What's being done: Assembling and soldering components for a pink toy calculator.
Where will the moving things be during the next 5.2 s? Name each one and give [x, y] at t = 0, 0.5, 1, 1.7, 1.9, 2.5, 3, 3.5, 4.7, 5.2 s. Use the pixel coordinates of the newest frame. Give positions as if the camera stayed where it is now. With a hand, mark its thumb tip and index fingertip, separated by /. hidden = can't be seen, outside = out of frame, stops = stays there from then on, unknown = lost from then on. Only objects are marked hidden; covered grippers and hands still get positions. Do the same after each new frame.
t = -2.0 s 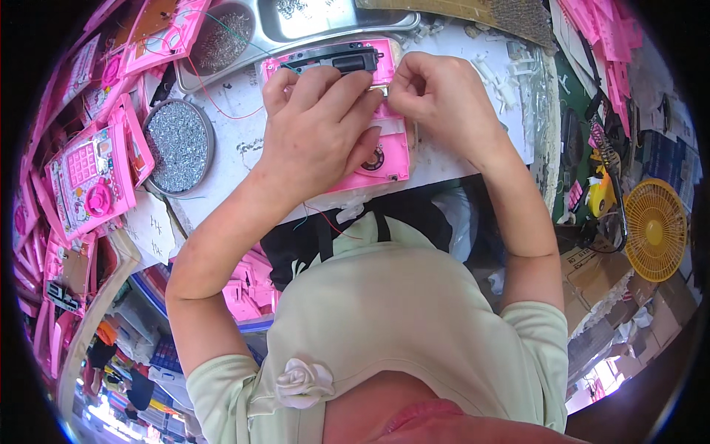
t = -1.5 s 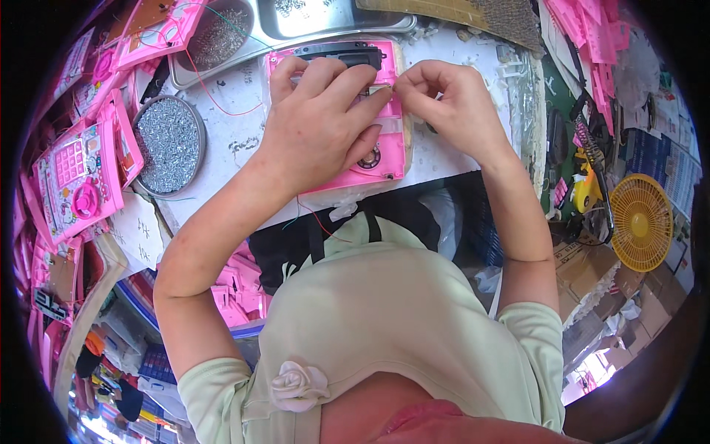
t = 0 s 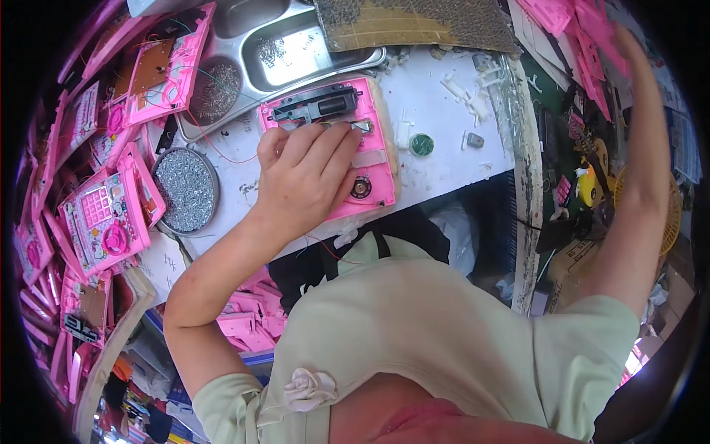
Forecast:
pink plastic back cover: [599, 33] [584, 93] [503, 94] [432, 119] [337, 129] [332, 151] stops
left hand: [345, 170]/[355, 133] [324, 141]/[312, 99] [222, 164]/[213, 140] [358, 169]/[346, 121] [319, 165]/[288, 112] [306, 167]/[271, 122] [298, 185]/[276, 155] [314, 214]/[286, 160] [197, 187]/[193, 187] [212, 193]/[213, 189]
right hand: [600, 27]/[605, 23] [629, 138]/[631, 110] [557, 138]/[546, 108] [489, 139]/[465, 112] [413, 155]/[411, 115] [386, 184]/[382, 140] [382, 185]/[370, 134] [379, 183]/[359, 135] [212, 165]/[209, 161] [195, 165]/[192, 159]

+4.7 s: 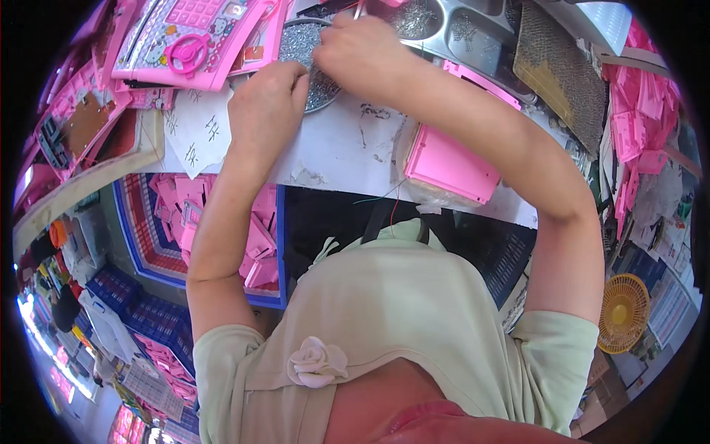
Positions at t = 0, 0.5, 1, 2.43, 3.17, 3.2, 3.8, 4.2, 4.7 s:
left hand: [303, 78]/[295, 75] [329, 91]/[328, 88] [440, 58]/[419, 60] [367, 69]/[335, 72] [306, 71]/[300, 66] [305, 71]/[299, 66] [422, 133]/[419, 130] [456, 179]/[459, 178] [463, 185]/[460, 187]
right hand: [335, 69]/[333, 63] [327, 56]/[328, 48] [523, 99]/[517, 91] [484, 146]/[493, 135] [517, 138]/[520, 126] [512, 130]/[514, 118] [528, 83]/[530, 61] [465, 189]/[464, 168] [486, 193]/[493, 185]

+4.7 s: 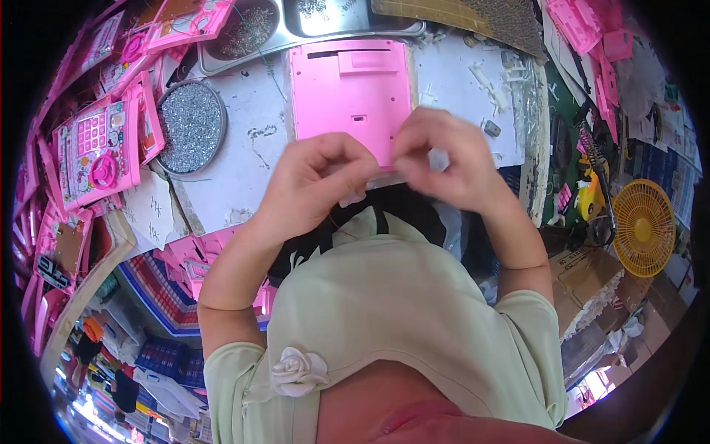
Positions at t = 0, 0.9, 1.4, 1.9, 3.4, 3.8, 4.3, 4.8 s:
gray electric screwdriver: hidden hidden hidden hidden [522, 238] [505, 231] [523, 117] outside
left hand: [362, 166]/[364, 168] [302, 163]/[303, 162] [300, 164]/[300, 160] [364, 171]/[350, 165] [366, 148]/[351, 145] [367, 151]/[353, 147] [366, 155]/[353, 150] [366, 154]/[348, 156]
right hand: [401, 160]/[401, 149] [414, 153]/[401, 137] [425, 142]/[419, 125] unknown

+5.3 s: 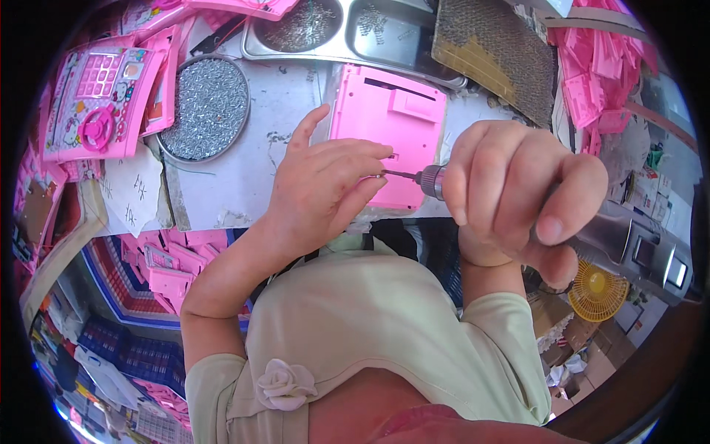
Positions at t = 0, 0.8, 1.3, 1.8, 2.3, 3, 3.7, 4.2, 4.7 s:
gray electric screwdriver: [582, 228] [543, 175] [502, 20] [480, 3] [502, 41] [507, 204] [448, 283] [469, 167] [459, 325]
left hand: [375, 179]/[374, 171] [345, 153]/[340, 143] [232, 113]/[227, 110] [242, 106]/[224, 119] [255, 132]/[244, 132] [329, 157]/[324, 146] [317, 160]/[304, 154] [227, 102]/[220, 101] [331, 195]/[329, 181]
right hand: [560, 308]/[550, 244] [519, 260]/[490, 173] [416, 12]/[399, 3] [357, 25]/[370, 21] [375, 48]/[392, 52] [446, 222]/[374, 129] [407, 291]/[365, 215] [312, 177]/[326, 165] [431, 344]/[379, 266]

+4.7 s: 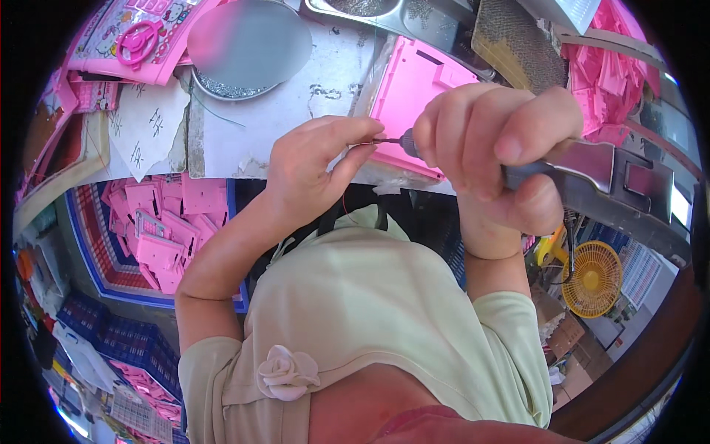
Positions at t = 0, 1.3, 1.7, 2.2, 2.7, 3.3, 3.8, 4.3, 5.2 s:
gray electric screwdriver: [577, 180] [595, 226] [580, 205] [562, 210] [549, 218] [588, 167] [612, 124] [604, 105] [595, 165]
left hand: [374, 147]/[379, 129] [388, 150]/[433, 132] [403, 153]/[423, 118] [413, 157]/[431, 122] [411, 156]/[431, 122] [408, 157]/[432, 121] [406, 158]/[431, 122] [402, 161]/[426, 124] [395, 146]/[421, 115]
right hand: [548, 217]/[509, 139] [563, 242]/[560, 201] [529, 194]/[523, 169] [480, 183]/[485, 169] [471, 202]/[473, 183] [526, 153]/[519, 136] [567, 99]/[565, 75] [542, 81]/[537, 61] [519, 107]/[531, 104]

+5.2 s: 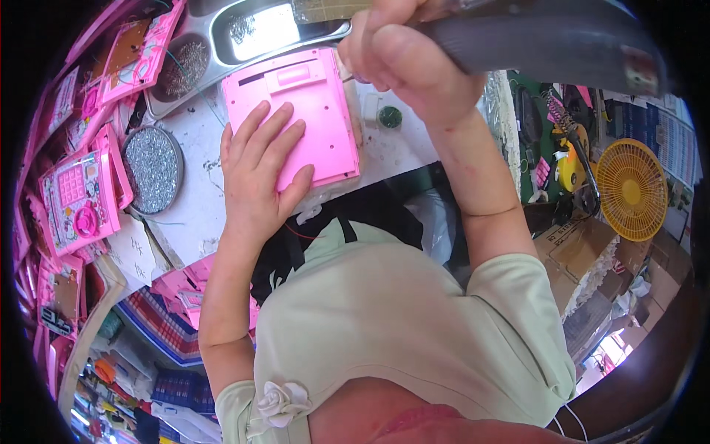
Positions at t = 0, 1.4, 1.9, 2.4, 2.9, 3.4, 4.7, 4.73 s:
pink plastic back cover: [293, 120] [209, 319] hidden hidden hidden hidden hidden hidden
gray electric screwdriver: [521, 44] [535, 2] outside hidden hidden hidden hidden hidden
pink calculator housing with keypad and circuit board: [79, 200] [79, 200] [80, 203] [182, 157] [293, 144] [288, 130] stops
left hand: [299, 169]/[300, 127] [198, 331]/[194, 331] [109, 224]/[111, 214] [239, 236]/[216, 225] [303, 218]/[295, 205] [270, 220]/[281, 194] [312, 179]/[310, 170] [314, 179]/[312, 170]
right hand: [347, 57]/[359, 38] [487, 4]/outside outside [249, 256]/[218, 151] [332, 114]/[356, 122] [324, 108]/[342, 93] [354, 155]/[343, 140] [357, 163]/[345, 145]

